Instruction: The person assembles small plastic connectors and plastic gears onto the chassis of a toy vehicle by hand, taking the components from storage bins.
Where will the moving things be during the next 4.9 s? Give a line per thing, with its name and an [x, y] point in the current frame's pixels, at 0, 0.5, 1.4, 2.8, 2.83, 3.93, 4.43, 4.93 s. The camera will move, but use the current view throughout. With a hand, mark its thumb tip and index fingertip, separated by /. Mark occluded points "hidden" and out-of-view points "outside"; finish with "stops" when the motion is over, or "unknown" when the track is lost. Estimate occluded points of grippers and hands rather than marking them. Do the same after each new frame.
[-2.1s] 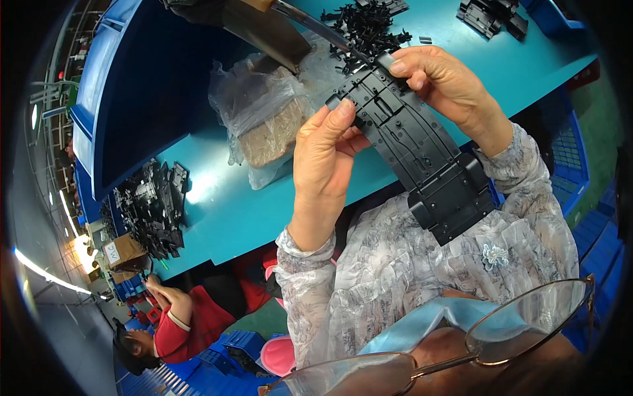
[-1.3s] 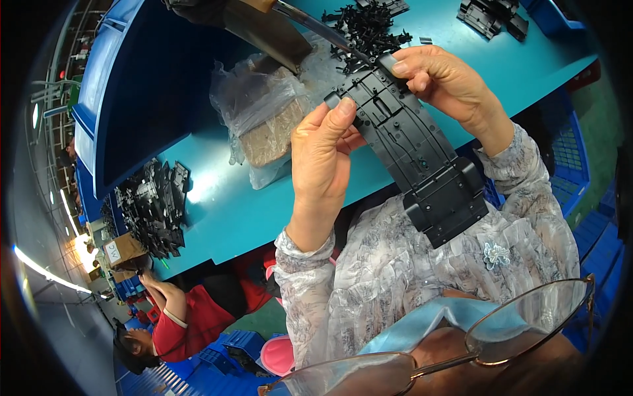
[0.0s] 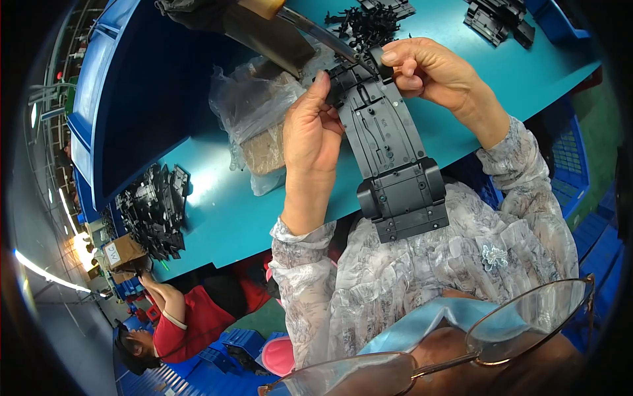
black plastic toy vehicle chassis: [386, 145] [388, 143] [388, 144] [387, 144] [385, 146] [392, 145] [394, 143] [407, 138]
left hand: [317, 80]/[325, 75] [318, 74]/[331, 84] [326, 79]/[334, 72] [326, 83]/[333, 75] [326, 83]/[333, 75] [319, 75]/[338, 78] [314, 78]/[337, 84] [329, 86]/[351, 82]
right hand: [389, 56]/[409, 66] [390, 54]/[415, 64] [390, 55]/[410, 64] [387, 58]/[396, 67] [387, 59]/[395, 67] [392, 56]/[407, 65] [393, 55]/[407, 64] [399, 61]/[424, 72]

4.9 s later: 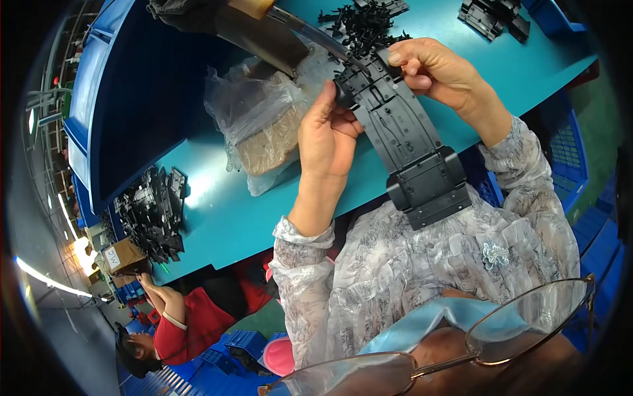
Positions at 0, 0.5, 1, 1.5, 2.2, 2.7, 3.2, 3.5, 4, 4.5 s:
black plastic toy vehicle chassis: [404, 136] [429, 135] [429, 141] [431, 141] [431, 142] [432, 141] [433, 143] [433, 143] [434, 144] [423, 139]
left hand: [322, 84]/[344, 80] [340, 90]/[367, 97] [345, 89]/[374, 99] [344, 89]/[372, 102] [345, 89]/[374, 99] [344, 87]/[372, 101] [344, 87]/[376, 100] [339, 88]/[375, 98] [340, 86]/[377, 94] [345, 90]/[372, 98]
right hand: [393, 56]/[419, 67] [423, 52]/[426, 60] [429, 57]/[432, 65] [432, 58]/[435, 66] [431, 58]/[435, 64] [433, 57]/[438, 65] [435, 57]/[440, 65] [435, 56]/[438, 64] [432, 53]/[444, 68] [424, 58]/[425, 66]

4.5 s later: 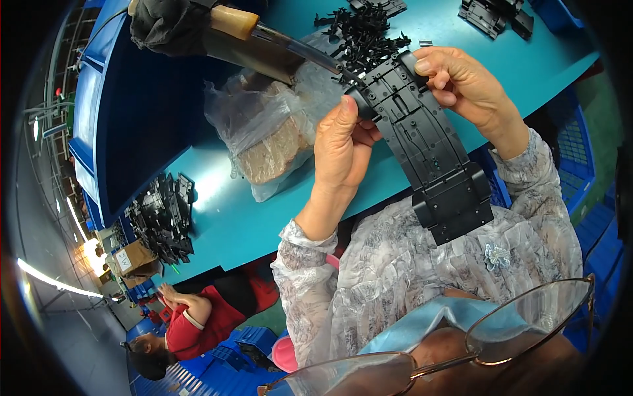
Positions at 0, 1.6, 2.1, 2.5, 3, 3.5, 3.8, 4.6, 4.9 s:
left hand: [343, 97]/[371, 103] [324, 79]/[358, 77] [324, 81]/[358, 78] [322, 81]/[355, 81] [325, 78]/[357, 77] stops
right hand: [423, 60]/[424, 68] [410, 44]/[432, 60] [412, 44]/[433, 62] [413, 43]/[434, 61] [414, 41]/[429, 55] [417, 41]/[422, 50] [417, 42]/[420, 48] [419, 41]/[428, 52] [412, 45]/[420, 57]

